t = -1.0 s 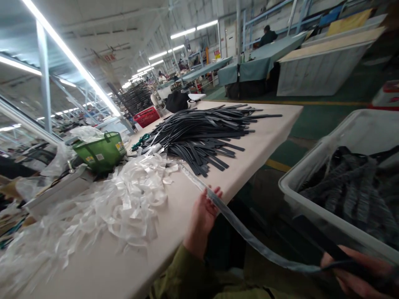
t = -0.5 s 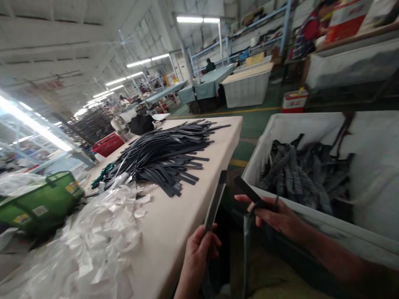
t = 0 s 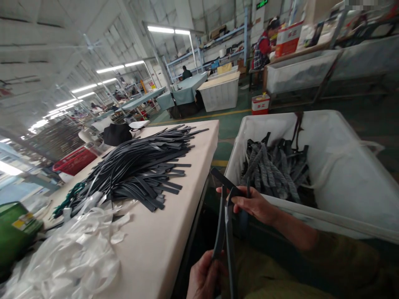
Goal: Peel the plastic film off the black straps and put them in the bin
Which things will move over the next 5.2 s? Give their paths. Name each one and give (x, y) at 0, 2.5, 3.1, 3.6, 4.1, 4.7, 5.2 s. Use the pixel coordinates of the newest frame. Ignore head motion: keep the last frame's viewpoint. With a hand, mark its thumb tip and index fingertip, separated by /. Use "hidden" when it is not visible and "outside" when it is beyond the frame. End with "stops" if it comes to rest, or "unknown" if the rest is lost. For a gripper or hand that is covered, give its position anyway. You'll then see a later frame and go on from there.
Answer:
black strap: (228, 184) (240, 198) (176, 267) (185, 250) (152, 246) (145, 249) (148, 243)
black strap: (246, 203) (262, 193) (196, 246) (202, 236) (171, 232) (166, 234) (167, 230)
clear plastic film sleeve: hidden hidden hidden (99, 270) (111, 291) (157, 273) (153, 263)
left hand: (219, 259)/(224, 256) (216, 280)/outside (129, 277)/(143, 267) (107, 273)/(118, 268) outside/(100, 290) (132, 260)/(151, 244) (182, 263)/(188, 265)
right hand: (231, 198)/(223, 194) (243, 201)/(244, 209) (181, 273)/(186, 291) (188, 254)/(194, 267) (154, 250)/(158, 261) (147, 261)/(154, 265) (152, 250)/(156, 253)

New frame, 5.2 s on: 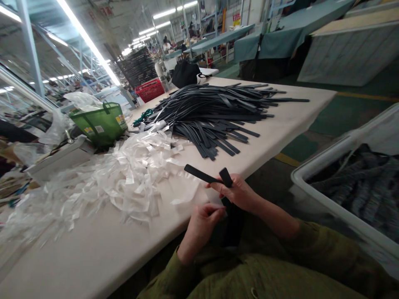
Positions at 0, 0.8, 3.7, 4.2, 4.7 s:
black strap: (206, 177) (254, 218) (254, 214) (251, 211) (261, 212)
black strap: (226, 179) (287, 240) hidden hidden (377, 269)
clear plastic film sleeve: (203, 193) (200, 184) (232, 196) (225, 189) (234, 190)
left hand: (226, 209)/(228, 213) (220, 190)/(224, 195) (300, 244)/(297, 244) (291, 233)/(287, 236) (289, 227)/(292, 232)
right hand: (211, 184)/(207, 188) (263, 230)/(257, 233) unknown

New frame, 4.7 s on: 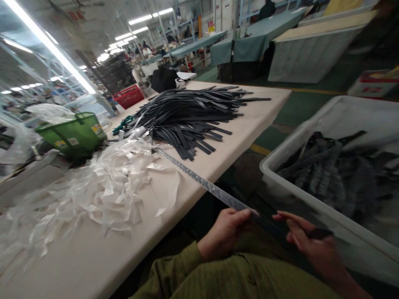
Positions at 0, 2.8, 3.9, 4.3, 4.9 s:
black strap: (234, 203) outside hidden hidden hidden
black strap: (319, 234) outside (291, 204) (253, 201) (179, 179)
clear plastic film sleeve: (209, 187) (376, 189) hidden hidden hidden
clear plastic film sleeve: (173, 195) (173, 195) (173, 195) (173, 195) (159, 182)
left hand: (252, 212)/(257, 216) (230, 210)/(228, 201) unknown

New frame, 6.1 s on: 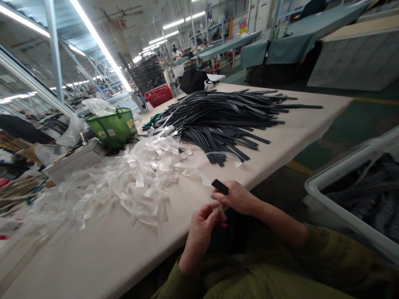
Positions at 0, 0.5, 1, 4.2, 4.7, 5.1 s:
black strap: (221, 188) (236, 210) (234, 207) (267, 228) (261, 226) (244, 233)
clear plastic film sleeve: (206, 189) (206, 185) (204, 186) (237, 209) (244, 215) (264, 251)
left hand: (222, 209)/(222, 206) (211, 195)/(212, 200) (224, 199)/(225, 201) (347, 283)/(342, 267) (295, 245)/(296, 234) (200, 175)/(203, 171)
right hand: (212, 197)/(216, 202) (224, 213)/(234, 226) (221, 206)/(231, 222) unknown

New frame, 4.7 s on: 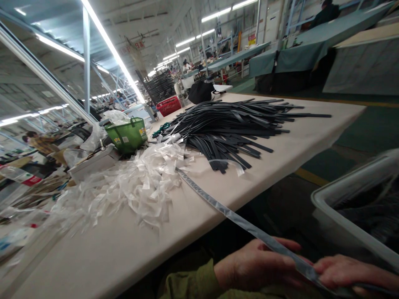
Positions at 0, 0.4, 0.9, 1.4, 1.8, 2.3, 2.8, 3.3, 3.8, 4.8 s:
black strap: (256, 233) (238, 239) (267, 274) (294, 232) outside outside hidden hidden hidden hidden
clear plastic film sleeve: (240, 222) (259, 259) (262, 275) (293, 235) outside outside hidden hidden hidden hidden
clear plastic film sleeve: (223, 163) (223, 163) (223, 163) (223, 163) (223, 163) (223, 163) (223, 163) (225, 162) (223, 169) (199, 183)
left hand: (286, 254)/(291, 244) (199, 180)/(202, 176) (270, 228)/(277, 231) (290, 237)/(296, 249) (289, 253)/(287, 237) unknown

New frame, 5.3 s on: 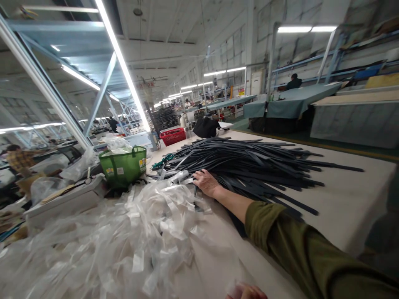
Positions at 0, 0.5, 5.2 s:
clear plastic film sleeve: (224, 268) (222, 266) outside
black strap: (196, 188) (253, 178) outside
right hand: (195, 181)/(193, 187) (264, 203)/(259, 204) unknown

